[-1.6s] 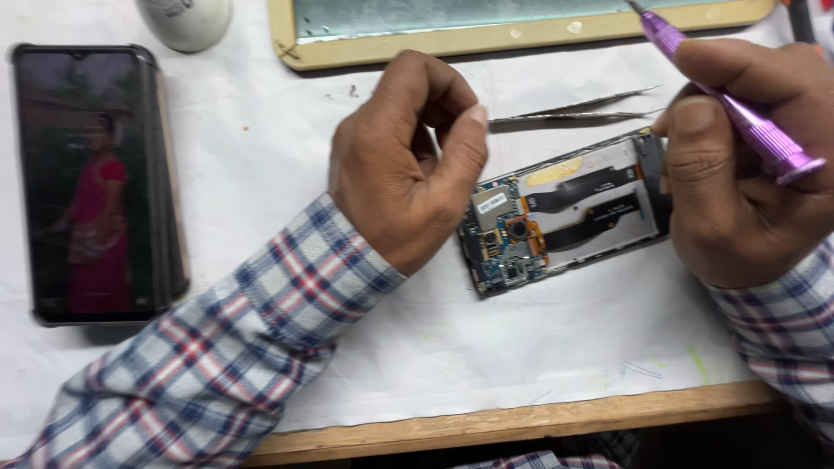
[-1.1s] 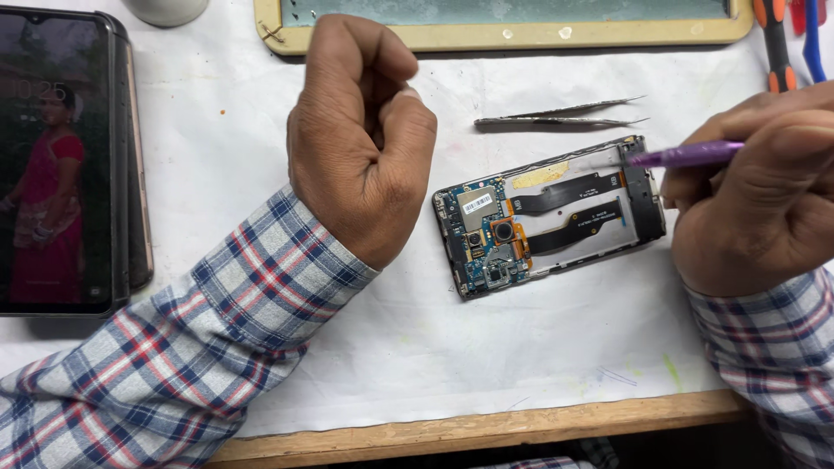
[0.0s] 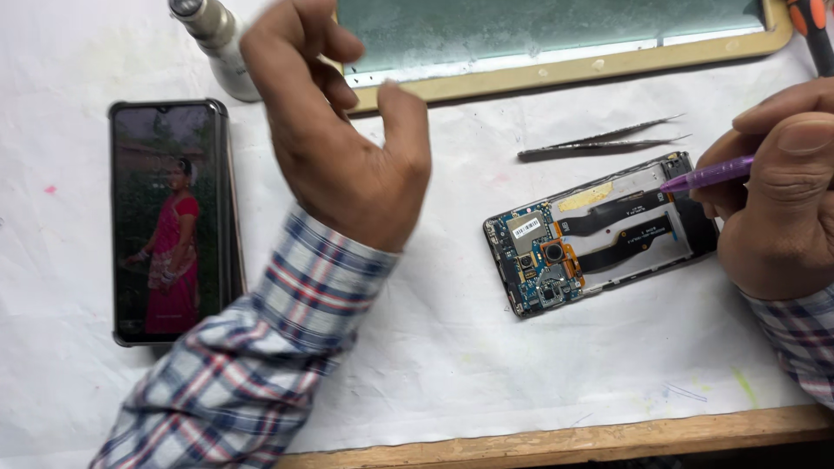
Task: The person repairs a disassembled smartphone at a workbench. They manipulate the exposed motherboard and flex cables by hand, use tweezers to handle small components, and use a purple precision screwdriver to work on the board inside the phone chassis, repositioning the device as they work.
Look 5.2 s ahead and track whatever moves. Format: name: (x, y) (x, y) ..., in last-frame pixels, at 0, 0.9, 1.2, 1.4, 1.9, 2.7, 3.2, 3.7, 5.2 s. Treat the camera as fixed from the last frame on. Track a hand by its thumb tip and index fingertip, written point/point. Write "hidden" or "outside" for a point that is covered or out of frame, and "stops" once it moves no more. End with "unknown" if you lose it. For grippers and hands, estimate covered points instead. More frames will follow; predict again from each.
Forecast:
purple precision screwdriver: (723, 172) (764, 169) (767, 158) (744, 180) (704, 208) (707, 198) (712, 184) (708, 197) (686, 270)
tiny screw: hidden hidden hidden hidden (537, 162) (539, 162) (555, 177) (579, 205) (562, 275)
left hand: (378, 97)/(335, 34) (356, 66)/(353, 68) (509, 132)/(508, 140) (519, 146)/(528, 166) (521, 151)/(534, 167) (524, 154)/(534, 164) (494, 173)/(507, 136) (480, 196)/(506, 132) (487, 191)/(507, 132)
right hand: (806, 141)/(754, 138) (761, 164)/(737, 144) (774, 165)/(737, 148) (754, 184)/(719, 155) (701, 226)/(707, 172) (702, 222)/(700, 172) (761, 224)/(726, 177) (768, 226)/(720, 201) (707, 270)/(695, 253)

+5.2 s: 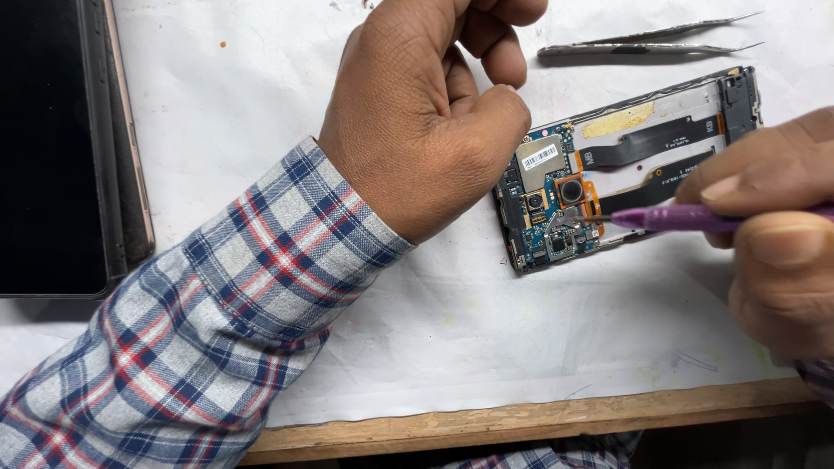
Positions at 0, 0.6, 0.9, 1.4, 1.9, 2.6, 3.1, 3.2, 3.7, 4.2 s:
purple precision screwdriver: (723, 218) (698, 198) (698, 197) (713, 200) (701, 191) (705, 139) (689, 135) (688, 145) (688, 160) (694, 134)
tiny screw: (564, 220) (528, 200) (528, 199) hidden hidden hidden hidden hidden hidden hidden
left hand: (488, 100)/(527, 8) (501, 88)/(525, 16) (503, 88)/(523, 15) (520, 185)/(540, 156) (588, 224)/(563, 196) (589, 216)/(561, 178) (588, 218)/(553, 189) (606, 223)/(559, 191) (587, 220)/(538, 207) (600, 222)/(542, 199)
right hand: (756, 217)/(734, 197) (687, 209)/(674, 170) (675, 212)/(665, 173) (618, 220)/(654, 163) (632, 217)/(682, 117) (626, 204)/(632, 138) (602, 196)/(612, 155) (604, 198)/(621, 155) (600, 205)/(599, 158) (623, 179)/(651, 127)

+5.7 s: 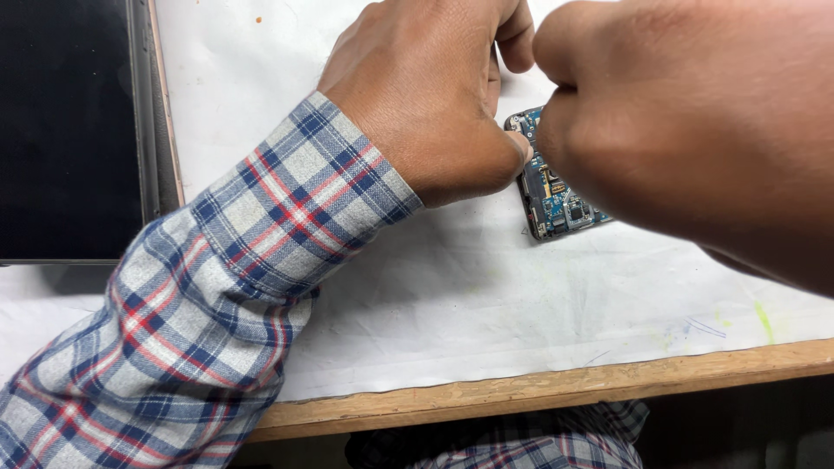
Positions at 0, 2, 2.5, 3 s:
left hand: (480, 137)/(499, 69) (460, 133)/(457, 134) stops

